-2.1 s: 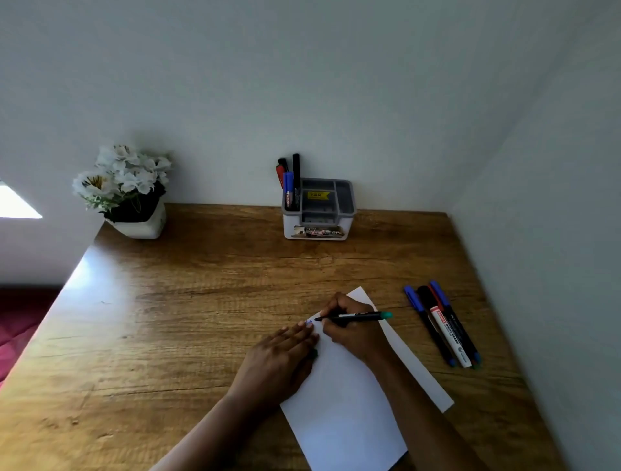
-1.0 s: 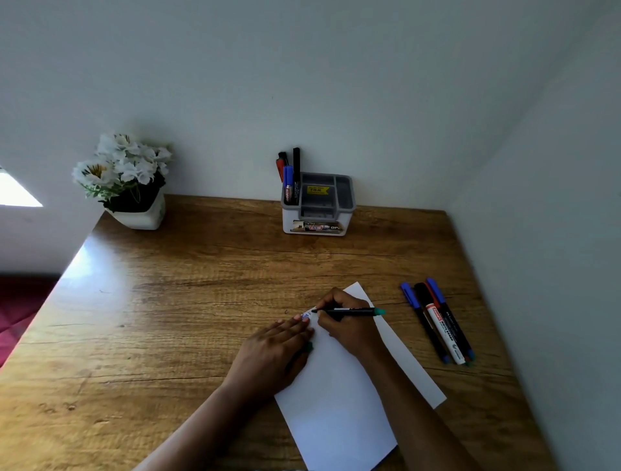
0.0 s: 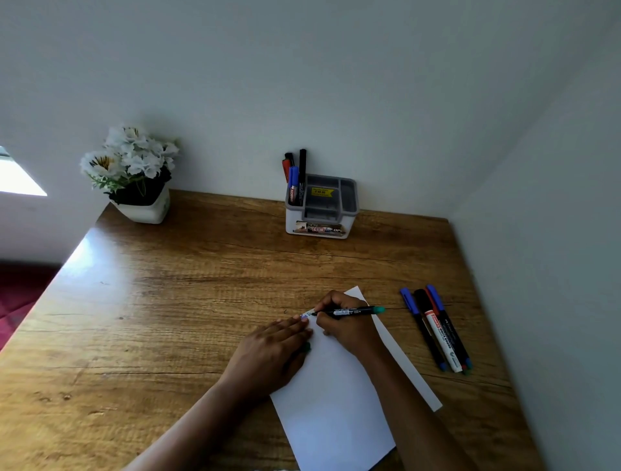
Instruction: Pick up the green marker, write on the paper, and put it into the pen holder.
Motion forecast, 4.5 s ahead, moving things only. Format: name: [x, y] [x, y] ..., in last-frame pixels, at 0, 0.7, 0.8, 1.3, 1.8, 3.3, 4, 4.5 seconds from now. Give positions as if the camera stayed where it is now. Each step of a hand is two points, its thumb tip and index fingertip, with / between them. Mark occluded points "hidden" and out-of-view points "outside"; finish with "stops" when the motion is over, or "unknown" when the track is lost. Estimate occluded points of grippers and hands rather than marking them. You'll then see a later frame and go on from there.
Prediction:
green marker: [350, 312] [352, 310] [351, 309] [352, 310] [359, 306] [354, 306] [372, 295] [349, 318]
left hand: [305, 351]/[311, 332] [305, 353]/[310, 335] [306, 352]/[310, 335] [305, 354]/[311, 336] [305, 352]/[311, 335] [305, 353]/[311, 334] [306, 329]/[311, 312] [260, 275]/[278, 278]
right hand: [317, 314]/[315, 311] [318, 312]/[317, 311] [318, 311]/[317, 308] [319, 309]/[319, 307] [322, 303]/[321, 304] [320, 311]/[318, 308] [332, 294]/[334, 291] [320, 300]/[318, 297]

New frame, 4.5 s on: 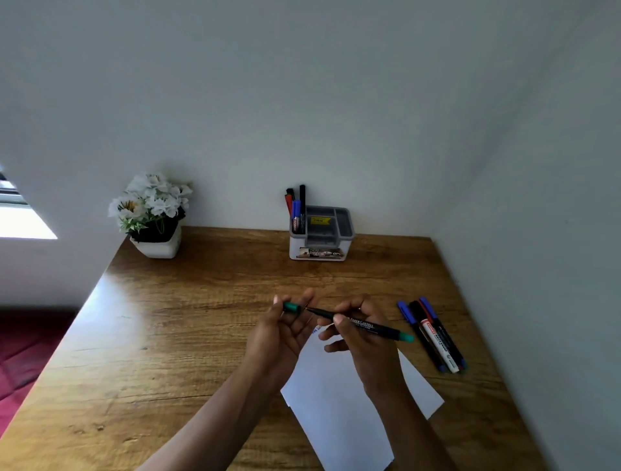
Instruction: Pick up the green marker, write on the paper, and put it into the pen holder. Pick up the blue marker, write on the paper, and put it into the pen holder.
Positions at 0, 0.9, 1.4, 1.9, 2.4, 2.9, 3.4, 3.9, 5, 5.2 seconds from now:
green marker: [363, 324] [346, 294] [369, 233] [350, 205] [340, 211] stops
blue marker: [421, 336] [421, 336] hidden hidden hidden [420, 334] [372, 315] [306, 292] [355, 322] [354, 324]
left hand: [278, 296]/[294, 298] [299, 272]/[327, 268] [298, 238]/[288, 230] [315, 250]/[295, 219] [310, 261]/[292, 243] [306, 338]/[293, 291] [308, 328]/[297, 298] [296, 262]/[313, 267] [309, 365]/[316, 347] [310, 365]/[317, 348]
right hand: [335, 312]/[334, 310] [330, 299]/[327, 282] [356, 243]/[355, 235] [342, 211]/[349, 210] [359, 233]/[361, 233] [416, 317]/[420, 311] [364, 313]/[371, 310] [301, 289]/[304, 289] [329, 324]/[327, 316] [328, 332]/[329, 327]

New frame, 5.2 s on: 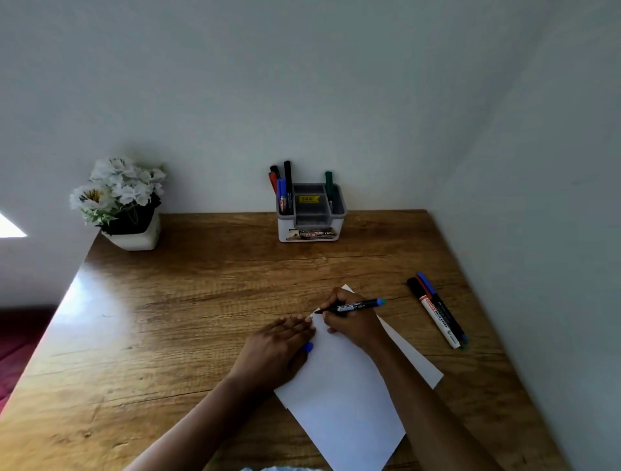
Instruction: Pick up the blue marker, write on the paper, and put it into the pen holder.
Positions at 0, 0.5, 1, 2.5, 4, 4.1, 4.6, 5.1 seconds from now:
blue marker: [350, 307] [347, 307] [349, 307] [351, 305] [353, 305] [353, 305] [374, 290] [363, 308]
left hand: [306, 351]/[313, 333] [308, 351]/[314, 333] [306, 351]/[312, 331] [307, 353]/[315, 334] [308, 353]/[314, 335] [308, 353]/[314, 335] [308, 350]/[316, 335] [272, 273]/[294, 271]
right hand: [323, 316]/[324, 311] [322, 315]/[319, 312] [322, 315]/[322, 312] [323, 312]/[321, 308] [323, 309]/[324, 307] [324, 308]/[325, 306] [341, 289]/[340, 287] [335, 293]/[326, 287]

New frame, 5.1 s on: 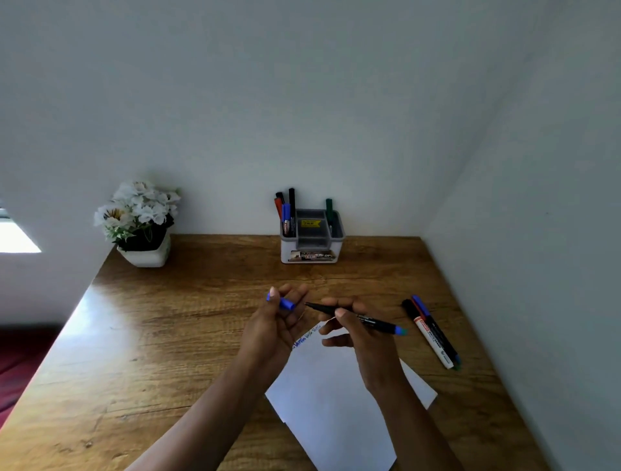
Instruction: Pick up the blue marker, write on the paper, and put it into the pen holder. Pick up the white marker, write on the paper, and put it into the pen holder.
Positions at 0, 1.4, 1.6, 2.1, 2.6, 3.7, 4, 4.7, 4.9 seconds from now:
blue marker: [359, 319] [331, 286] [353, 232] [337, 207] [336, 214] stops
white marker with black cap: [428, 333] [428, 333] hidden hidden hidden [390, 321] [340, 310] [319, 303] [314, 308]
left hand: [275, 289]/[296, 287] [301, 250]/[322, 248] [290, 243]/[282, 229] [305, 243]/[286, 221] [307, 261]/[289, 244] [309, 342]/[296, 303] [315, 287]/[326, 296] [299, 273]/[311, 276] [295, 279]/[307, 283]
right hand: [334, 306]/[326, 301] [331, 280]/[321, 282] [346, 242]/[343, 236] [334, 217]/[338, 214] [345, 234]/[351, 230] [383, 320]/[391, 315] [329, 315]/[337, 305] [306, 296]/[311, 269] [300, 301]/[304, 272]

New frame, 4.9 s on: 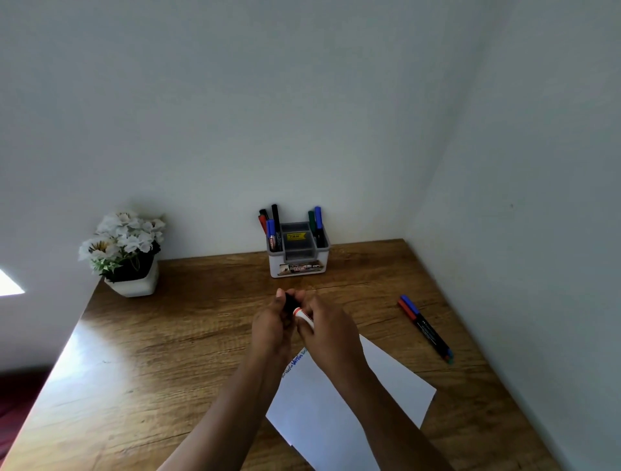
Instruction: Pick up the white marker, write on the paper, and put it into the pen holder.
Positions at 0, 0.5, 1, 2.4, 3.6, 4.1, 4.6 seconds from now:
white marker with black cap: [306, 319] [311, 341] [372, 336] [345, 330] stops
left hand: [285, 292]/[297, 295] [232, 287]/[243, 285] [309, 357]/[311, 346] [313, 373]/[315, 356] stops
right hand: [292, 313]/[292, 285] [303, 334]/[307, 343] [369, 317]/[351, 309] [321, 338]/[319, 334] [324, 333]/[321, 333] stops

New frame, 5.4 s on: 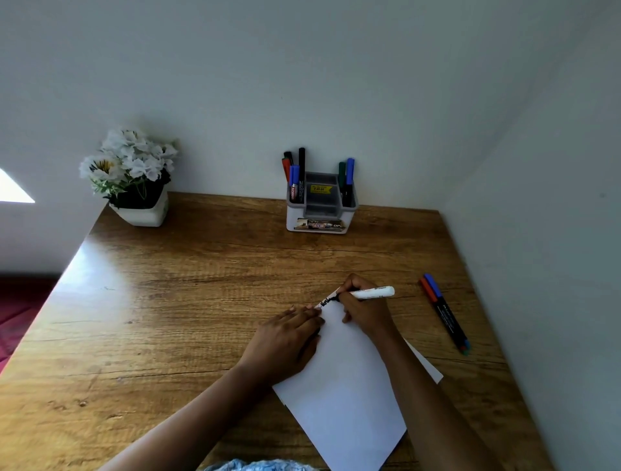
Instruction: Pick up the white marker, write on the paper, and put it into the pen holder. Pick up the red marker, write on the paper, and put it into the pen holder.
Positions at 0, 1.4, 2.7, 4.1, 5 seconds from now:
white marker with black cap: [365, 294] [354, 283] [375, 159] [356, 190] [356, 190]
red marker: [442, 315] [442, 315] hidden [427, 306] [327, 276]
left hand: [316, 338]/[321, 322] [299, 258]/[323, 259] [306, 223]/[288, 190] [317, 306]/[307, 266] [306, 244]/[318, 246]
right hand: [340, 293]/[340, 296] [331, 277]/[343, 273] [360, 173]/[369, 165] [432, 304]/[438, 303] [323, 288]/[330, 285]

